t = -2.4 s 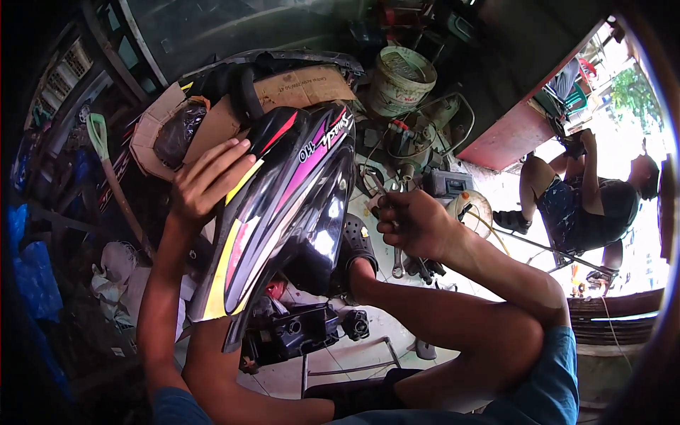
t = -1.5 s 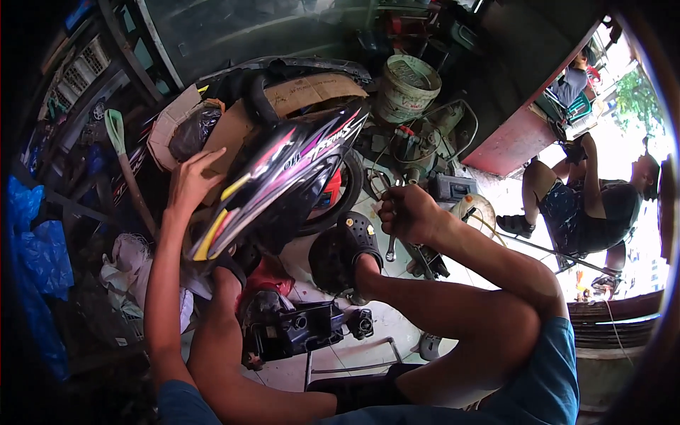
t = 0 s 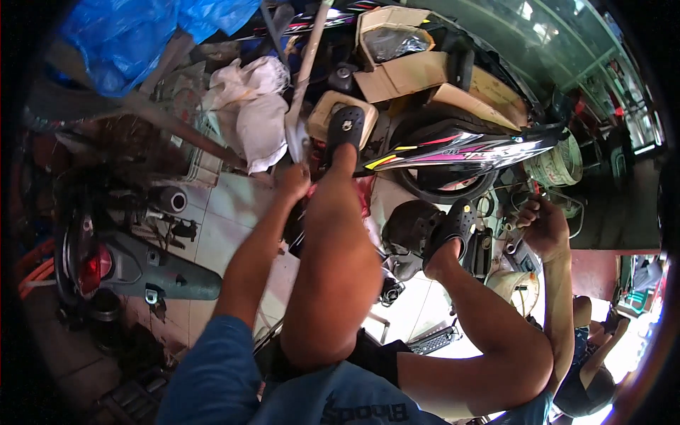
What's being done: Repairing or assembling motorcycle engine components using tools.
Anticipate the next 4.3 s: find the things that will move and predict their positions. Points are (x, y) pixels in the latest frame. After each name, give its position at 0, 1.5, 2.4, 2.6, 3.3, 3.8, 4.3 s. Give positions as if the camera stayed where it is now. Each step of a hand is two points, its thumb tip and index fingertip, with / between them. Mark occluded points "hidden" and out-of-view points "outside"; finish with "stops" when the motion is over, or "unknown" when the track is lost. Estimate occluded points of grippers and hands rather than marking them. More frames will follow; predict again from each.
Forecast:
steel combination wrench: (534, 200) (568, 185) hidden hidden hidden (453, 117) (436, 169)
left hand: (310, 169)/(306, 171) (304, 281)/(301, 280) (285, 274)/(285, 271) (290, 275)/(290, 273) (265, 259)/(270, 254) (207, 247)/(211, 236) (310, 133)/(329, 134)
right hand: (540, 197)/(538, 200) (575, 179)/(573, 182) (539, 130)/(534, 134) (525, 130)/(518, 132) (465, 93)/(459, 99) (455, 103)/(452, 111) (506, 149)/(502, 160)

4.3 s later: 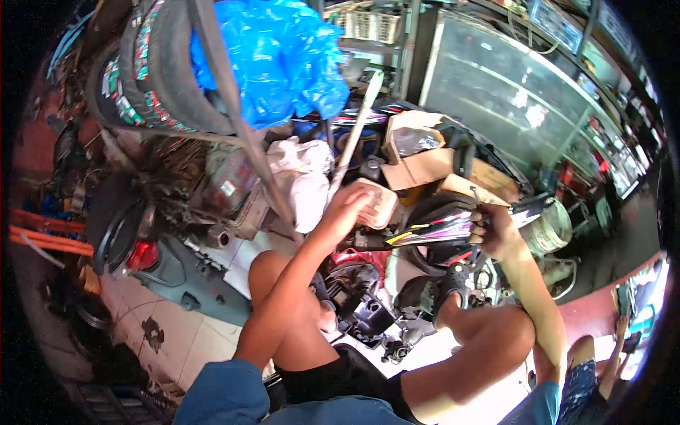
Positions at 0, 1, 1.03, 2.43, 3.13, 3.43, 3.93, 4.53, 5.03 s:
steel combination wrench: (442, 225) (422, 283) (423, 288) (407, 220) (429, 251) (443, 249) (456, 246) (470, 269) (452, 235)
steel ring-end wrench: hidden (328, 205) (321, 199) (367, 235) (385, 240) (407, 245) (430, 252) (413, 249) (415, 246)
left hand: (372, 193)/(379, 197) (343, 218)/(342, 214) (338, 212)/(336, 208) (360, 243)/(360, 247) (382, 242)/(380, 250) (399, 242)/(396, 256) (426, 237)/(426, 258) (410, 241)/(397, 257) (410, 241)/(400, 256)
right hand: (485, 205)/(482, 211) (425, 285)/(424, 284) (430, 289)/(428, 287) (423, 231)/(421, 239) (433, 258)/(434, 267) (445, 255)/(442, 265) (469, 256)/(467, 265) (475, 267)/(475, 280) (469, 250)/(470, 246)

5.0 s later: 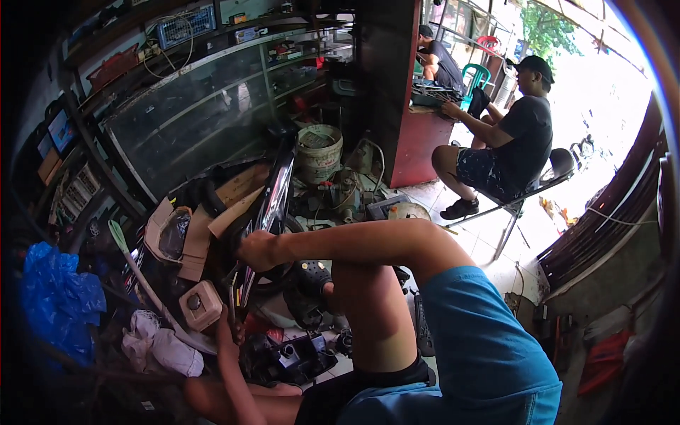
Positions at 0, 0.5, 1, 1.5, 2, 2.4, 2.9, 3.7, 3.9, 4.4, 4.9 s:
steel combination wrench: (234, 271) (221, 282) (227, 275) (224, 275) (199, 272) (248, 289) (207, 295) (203, 337) (194, 341) (196, 331) (191, 320)
steel ring-end wrench: (233, 303) (221, 312) (216, 301) (219, 294) (218, 297) (209, 289) (206, 312) (198, 335) (190, 339) (191, 334) (196, 326)
left hand: (226, 305)/(235, 319) (215, 310)/(229, 312) (212, 310)/(227, 315) (221, 305)/(230, 311) (227, 306)/(231, 304) (218, 299)/(223, 294) (204, 317)/(215, 311) (191, 332)/(203, 328) (189, 340)/(195, 334) (190, 333)/(195, 321) (193, 332)/(198, 324)
right hand: (254, 263)/(253, 258) (241, 273)/(239, 268) (241, 264)/(239, 260) (244, 271)/(238, 267) (217, 263)/(224, 258) (252, 277)/(251, 272) (233, 306)/(233, 307) (220, 343)/(213, 328) (212, 344)/(201, 325) (212, 338)/(203, 330) (204, 323)/(199, 316)

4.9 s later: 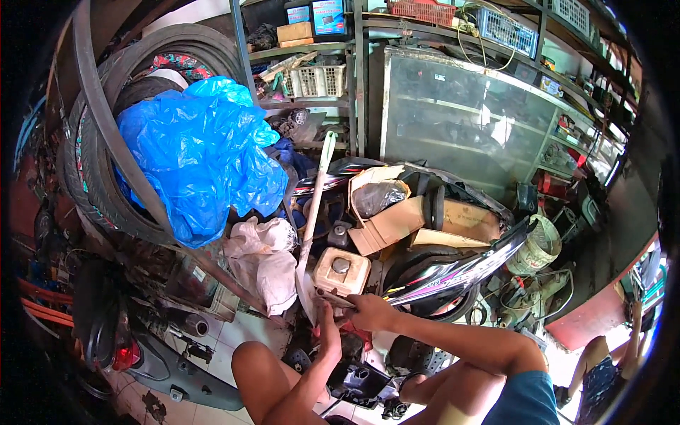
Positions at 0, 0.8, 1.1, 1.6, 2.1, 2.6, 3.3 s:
steel combination wrench: (338, 297) (360, 270) (366, 263) (376, 245) (432, 254) (443, 259) (429, 266)
steel ring-end wrench: (335, 303) (356, 274) (361, 267) (372, 249) (429, 257) (441, 262) (426, 267)
left hand: (326, 304)/(335, 298) (316, 311)/(317, 310) (318, 312)/(320, 309) (335, 325)/(341, 326) (316, 300)/(311, 290) (269, 270)/(253, 263) (290, 283)/(273, 274)
right hand: (348, 314)/(348, 300) (366, 282)/(369, 281) (371, 276)/(374, 271) (384, 261)/(381, 259) (438, 257)/(432, 262) (454, 260)/(447, 266) (440, 262)/(430, 269)

